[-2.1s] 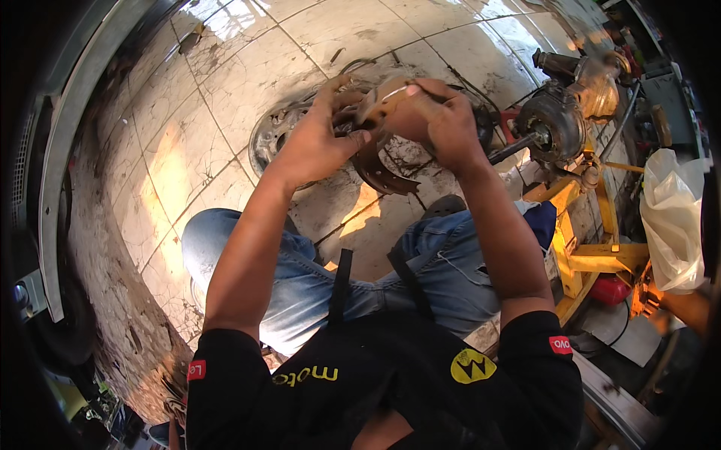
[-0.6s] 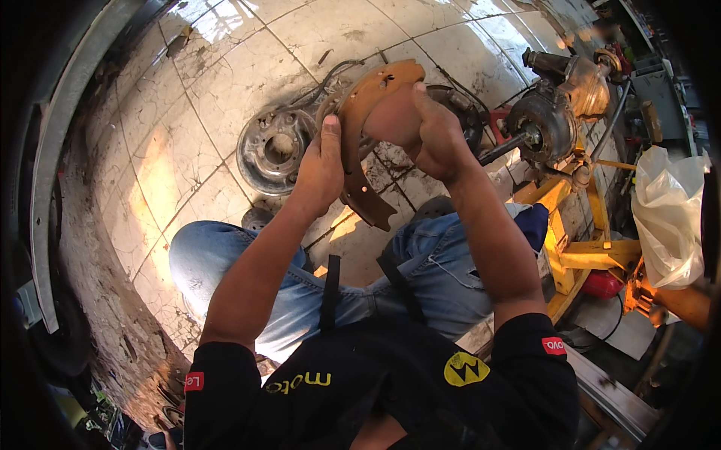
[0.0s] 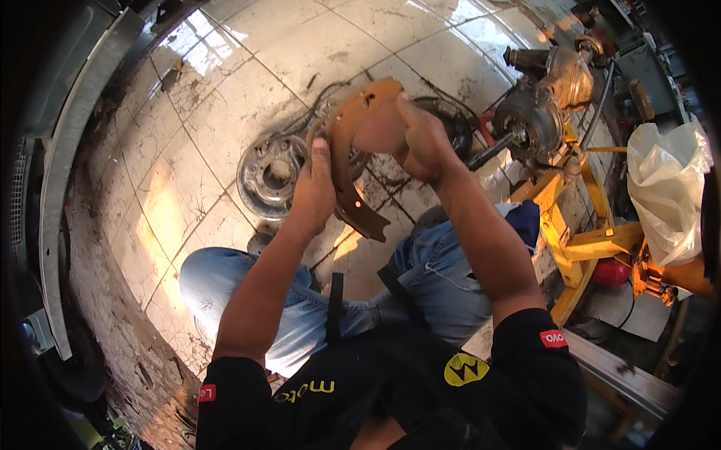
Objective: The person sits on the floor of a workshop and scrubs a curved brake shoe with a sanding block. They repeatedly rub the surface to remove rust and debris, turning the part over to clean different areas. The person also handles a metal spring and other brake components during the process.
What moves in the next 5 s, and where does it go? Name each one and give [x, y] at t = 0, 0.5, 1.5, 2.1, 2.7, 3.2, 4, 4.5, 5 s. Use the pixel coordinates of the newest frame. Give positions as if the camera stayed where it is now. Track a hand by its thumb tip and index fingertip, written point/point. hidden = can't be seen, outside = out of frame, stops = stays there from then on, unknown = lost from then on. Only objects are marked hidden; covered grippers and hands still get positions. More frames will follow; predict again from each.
rusty curved brake shoe: [340, 146] [337, 140] [330, 143] [326, 146] [328, 143] [319, 144] [315, 140] [318, 145] [321, 148]
brown sandpaper piece: [379, 129] [377, 127] [377, 121] [378, 130] [379, 128] [364, 134] [370, 123] [366, 132] [359, 139]
left hand: [318, 138]/[332, 151] [316, 134]/[331, 143] [306, 132]/[322, 147] [304, 128]/[321, 144] [306, 127]/[319, 137] [299, 126]/[310, 138] [296, 122]/[303, 134] [300, 125]/[310, 135] [304, 126]/[311, 135]
right hand: [402, 93]/[380, 105] [400, 95]/[373, 105] [404, 83]/[375, 90] [410, 86]/[377, 94] [414, 77]/[370, 88] [386, 129]/[366, 109] [394, 121]/[370, 103] [395, 123]/[372, 106] [387, 131]/[363, 115]

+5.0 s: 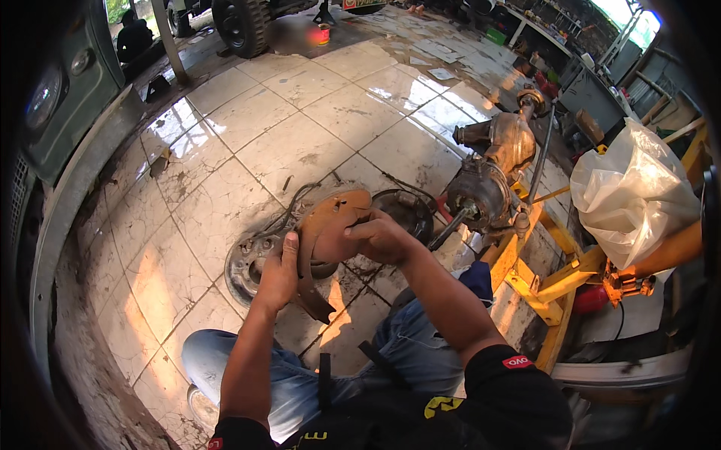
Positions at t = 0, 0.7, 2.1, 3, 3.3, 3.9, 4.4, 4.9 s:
brown sandpaper piece: [336, 238] [338, 228] [340, 223] [335, 227] [331, 234] [363, 196] [353, 196] [357, 202]
left hand: [292, 230]/[296, 236] [286, 227]/[292, 234] [283, 230]/[289, 237] [287, 228]/[298, 239] [285, 229]/[295, 238] [282, 232]/[288, 236] [297, 239]/[299, 248] [311, 239]/[306, 245]
right hand: [357, 231]/[337, 218] [358, 226]/[337, 209] [360, 218]/[342, 200] [344, 221]/[334, 204] [340, 227]/[328, 211] [368, 205]/[361, 182] [345, 230]/[333, 200] [346, 228]/[339, 202]

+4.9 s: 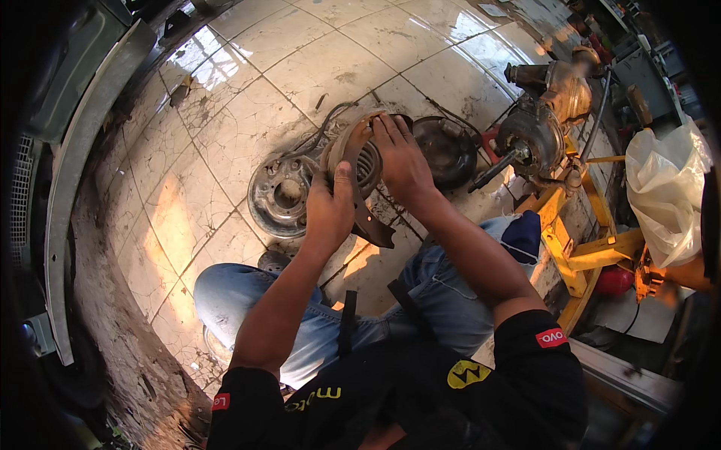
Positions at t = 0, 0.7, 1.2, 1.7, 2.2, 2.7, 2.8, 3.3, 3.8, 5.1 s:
rusty curved brake shoe: [354, 173] [350, 174] [347, 174] [344, 173] [336, 165] [345, 173] [344, 175] [346, 176] [344, 172] hidden
brown sandpaper piece: [400, 124] [384, 127] [379, 130] [378, 131] [407, 115] [391, 122] [374, 132] [378, 135] stops
left hand: [345, 161]/[338, 168] [344, 163]/[330, 170] [341, 164]/[332, 170] [337, 164]/[325, 170] [320, 154]/[327, 168] [324, 156]/[349, 176] stops
right hand: [386, 151]/[379, 122] [380, 151]/[373, 124] [379, 152]/[369, 125] [377, 156]/[369, 127] [410, 133]/[402, 105] [387, 149]/[376, 112] [380, 157]/[366, 124] stops

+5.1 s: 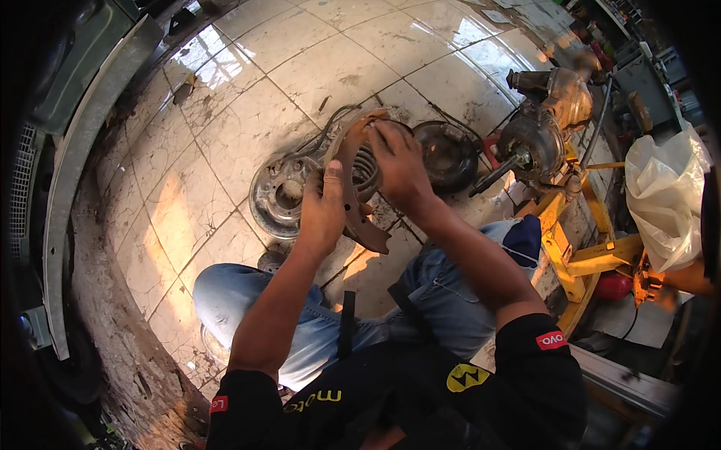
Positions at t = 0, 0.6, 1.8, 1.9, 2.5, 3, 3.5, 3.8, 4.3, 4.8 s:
rusty curved brake shoe: hidden [349, 181] [343, 161] [342, 159] [344, 164] [342, 164] [339, 154] [346, 161] [348, 167] [344, 162]
brown sandpaper piece: [385, 132] [403, 117] [387, 126] [387, 124] [387, 134] [382, 132] [395, 129] [392, 129] [384, 136] [382, 139]
right hand: [384, 157]/[373, 129] [394, 148]/[378, 113] [413, 155]/[381, 111] [414, 156]/[380, 111] [412, 169]/[381, 122] [413, 165]/[380, 122] [412, 155]/[386, 112] [414, 154]/[378, 113] [390, 174]/[378, 122] [394, 178]/[377, 125]

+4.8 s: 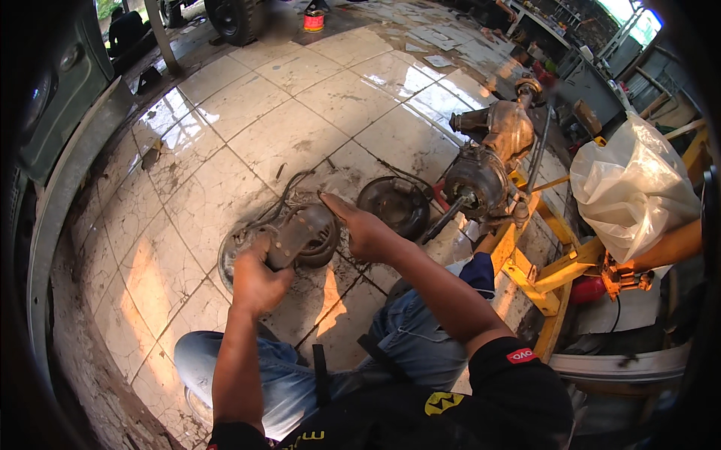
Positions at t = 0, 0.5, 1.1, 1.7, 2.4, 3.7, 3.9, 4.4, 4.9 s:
rusty curved brake shoe: [299, 231] [295, 228] [305, 234] [297, 224] [288, 244] [292, 247] stops
brown sandpaper piece: [331, 206] [333, 208] [332, 201] [332, 192] [343, 186] [345, 189] [314, 209] [343, 182] [333, 195]
left hand: [288, 266]/[280, 250] [288, 261]/[278, 249] [293, 263]/[281, 245] [291, 255]/[280, 246] [290, 258]/[289, 247] [293, 262]/[300, 263] [294, 261]/[302, 262] [296, 264]/[301, 255] [292, 258]/[298, 255]
right hand: [345, 240]/[325, 193] [353, 240]/[326, 194] [345, 234]/[331, 189] [360, 213]/[341, 173] [353, 207]/[343, 171] [354, 208]/[337, 172] [341, 217]/[314, 189] [352, 206]/[337, 172] [338, 218]/[323, 189]

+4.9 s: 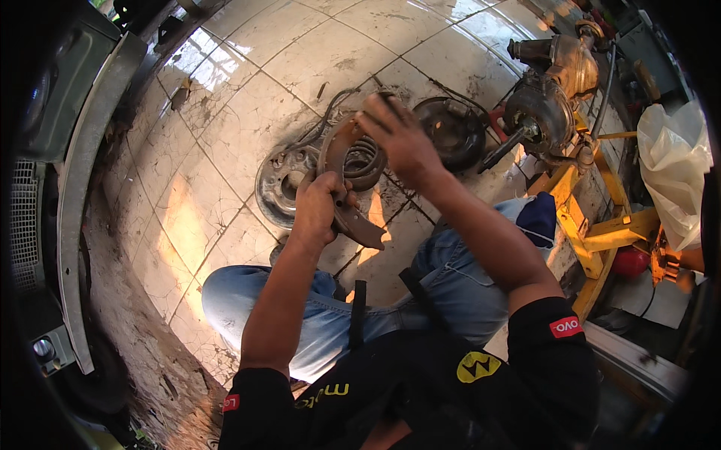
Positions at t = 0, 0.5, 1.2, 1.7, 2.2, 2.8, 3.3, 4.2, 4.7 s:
rusty curved brake shoe: [335, 166] [334, 167] [332, 168] [339, 169] [335, 168] [338, 168] [338, 134] [225, 208] [205, 178]
brown sandpaper piece: [381, 110] [398, 111] [396, 97] [356, 135] [402, 102] [376, 122] [391, 102] [340, 209] [353, 209]
left hand: [332, 181]/[339, 177] [336, 184]/[344, 182] [338, 186]/[345, 181] [341, 184]/[349, 180] [337, 186]/[345, 181] [338, 180]/[346, 179] [332, 181]/[314, 156] [216, 148]/[216, 149] [189, 161]/[203, 147]
right hand: [386, 137]/[369, 103] [405, 126]/[386, 88] [407, 123]/[387, 80] [385, 138]/[354, 104] [411, 124]/[390, 82] [403, 136]/[373, 104] [431, 93]/[408, 68] [370, 219]/[359, 210] [357, 211]/[365, 195]

